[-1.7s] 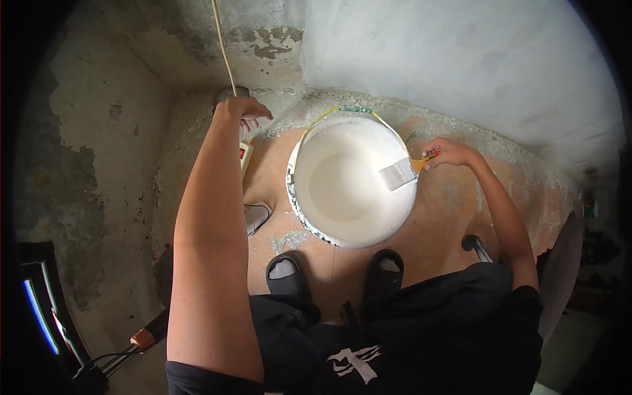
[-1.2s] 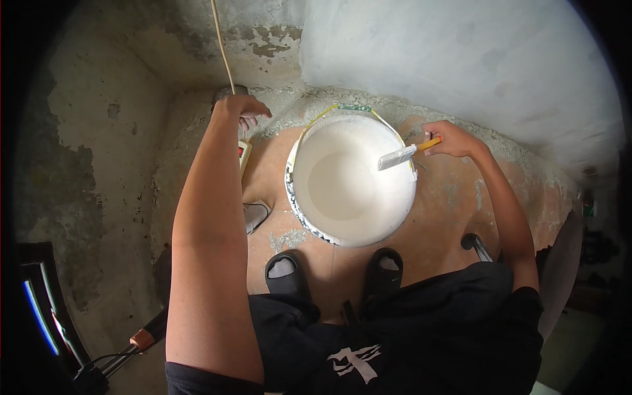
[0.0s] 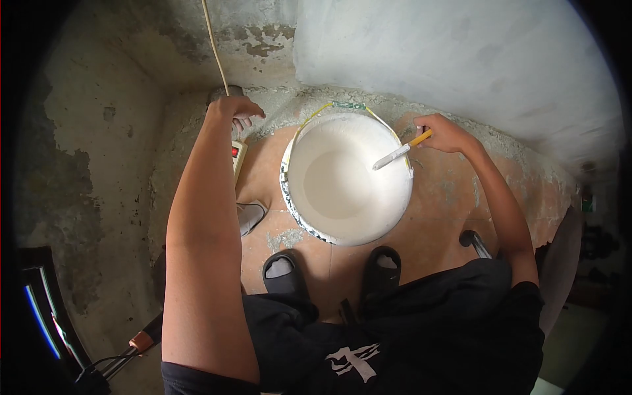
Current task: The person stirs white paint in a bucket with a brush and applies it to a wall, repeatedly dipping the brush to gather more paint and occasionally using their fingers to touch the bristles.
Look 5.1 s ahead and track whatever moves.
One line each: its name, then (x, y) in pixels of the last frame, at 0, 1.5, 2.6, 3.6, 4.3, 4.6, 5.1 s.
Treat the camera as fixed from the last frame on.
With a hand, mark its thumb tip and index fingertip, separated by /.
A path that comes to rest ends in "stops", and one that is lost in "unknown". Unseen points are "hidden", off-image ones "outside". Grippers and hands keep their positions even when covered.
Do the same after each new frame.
paintbrush with orange handle: (405, 149) (403, 151) (402, 141) outside (271, 31) (268, 33) (277, 18)
beige power strip with cord: (238, 155) (239, 155) (241, 150) (216, 174) (220, 169) (219, 170) (217, 174)
left hand: (264, 117)/(254, 116) (265, 117)/(252, 121) (264, 118)/(252, 122) (269, 130)/(257, 139) stops
right hand: (421, 145)/(425, 137) (416, 151)/(421, 141) (417, 147)/(419, 138) (304, 4)/outside (277, 53)/(272, 54) (277, 54)/(270, 55) (287, 42)/(280, 42)

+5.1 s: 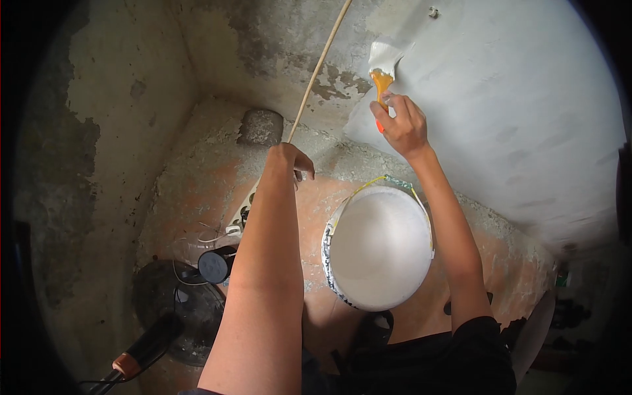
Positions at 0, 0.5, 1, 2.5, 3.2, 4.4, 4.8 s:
paintbrush with orange handle: (381, 81) (355, 114) (388, 64) (338, 127) (352, 104) (362, 77) (328, 122)
left hand: (312, 181)/(297, 183) (315, 181)/(299, 180) (317, 181)/(302, 178) (292, 160)/(289, 158) (289, 159)/(287, 155) (295, 163)/(295, 157) (301, 162)/(297, 158)
right hand: (380, 109)/(375, 107) (360, 126)/(356, 122) (392, 87)/(384, 84) (345, 135)/(341, 135) (355, 109)/(359, 106) (361, 100)/(360, 101) (335, 140)/(331, 138)

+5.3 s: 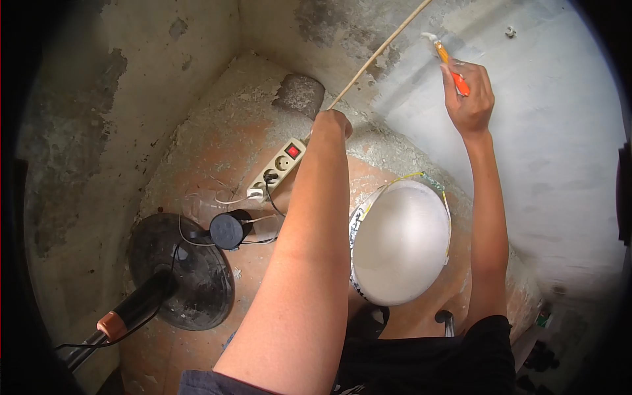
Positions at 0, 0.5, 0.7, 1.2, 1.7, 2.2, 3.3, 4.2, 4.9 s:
paintbrush with orange handle: (444, 57) (413, 107) (461, 69) (452, 62) (481, 65) (471, 97) (416, 54) (393, 39) (405, 50)
left hand: (339, 140)/(339, 136) (341, 139)/(334, 135) (348, 141)/(338, 136) (356, 135)/(341, 131) (349, 135)/(335, 129) (350, 135)/(338, 130) (337, 130)/(332, 127) (333, 127)/(328, 123) (328, 128)/(325, 123)
right hand: (443, 68)/(451, 67) (419, 120)/(419, 115) (459, 84)/(466, 82) (451, 91)/(446, 87) (481, 77)/(487, 75) (463, 123)/(461, 122) (414, 82)/(410, 85) (391, 45)/(400, 44) (405, 48)/(414, 48)

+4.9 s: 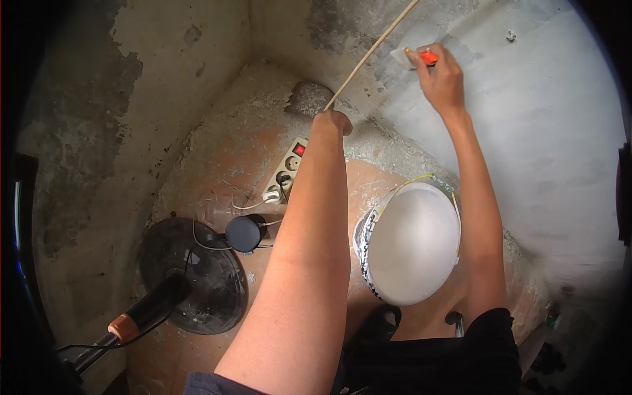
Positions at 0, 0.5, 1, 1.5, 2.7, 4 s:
paintbrush with orange handle: (414, 57) (386, 71) (421, 64) (374, 104) (403, 67) (425, 252)
beige power strip with cord: (287, 170) (286, 171) (279, 170) (283, 168) (286, 169) (315, 181)
left hand: (341, 133)/(337, 129) (345, 136)/(341, 135) (338, 132)/(332, 130) (335, 131)/(333, 129) (349, 134)/(337, 134) (350, 146)/(340, 150)
right hand: (414, 56)/(422, 56) (388, 70)/(392, 70) (415, 85)/(414, 83) (376, 109)/(374, 103) (403, 72)/(405, 69) (422, 258)/(422, 256)

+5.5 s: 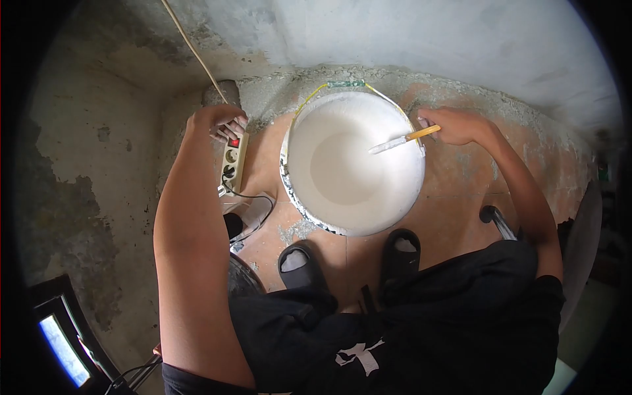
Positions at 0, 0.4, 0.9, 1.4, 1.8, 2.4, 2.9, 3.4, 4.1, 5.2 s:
left hand: (245, 119)/(244, 125) (245, 118)/(245, 124) (244, 118)/(242, 123) (244, 118)/(241, 123) (244, 118)/(241, 123) (244, 116)/(242, 121) (244, 116)/(242, 120) (244, 116)/(242, 121) (245, 115)/(243, 120) (254, 107)/(251, 110)
right hand: (439, 134)/(432, 128) (433, 137)/(434, 131) (432, 143)/(434, 139) (434, 140)/(437, 133) (431, 130)/(438, 127) (428, 131)/(434, 128) (428, 131)/(433, 130) (426, 131)/(432, 127) (425, 130)/(432, 129) (431, 143)/(430, 138)

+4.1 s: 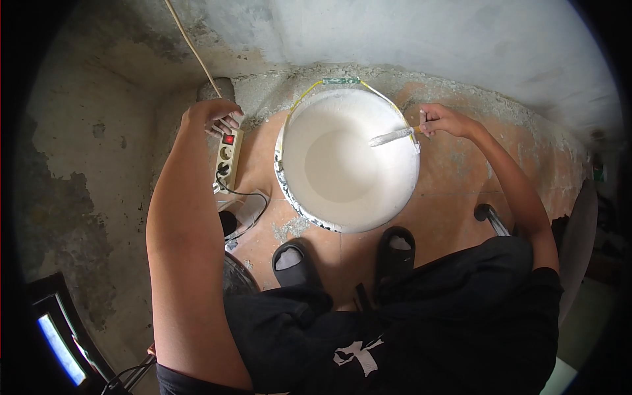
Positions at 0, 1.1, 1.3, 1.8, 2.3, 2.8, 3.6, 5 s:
paintbrush with orange handle: (407, 132) (408, 140) (404, 131) (366, 59) outside (211, 20) (202, 14) (230, 56)
beige power strip with cord: (227, 160) (227, 158) (232, 146) (215, 148) (201, 149) (220, 151) (226, 155) (209, 162)
left hand: (240, 112)/(237, 117) (249, 104)/(246, 107) (246, 90)/(236, 92) (221, 93)/(215, 98) (213, 96)/(194, 108) (221, 109)/(223, 107) (231, 106)/(230, 104) (222, 101)/(207, 101)
right hand: (420, 127)/(426, 126) (426, 140)/(425, 135) (430, 130)/(422, 126) (393, 28)/(390, 19) outside (223, 45)/(213, 45) (215, 38)/(207, 40) (240, 64)/(231, 62)

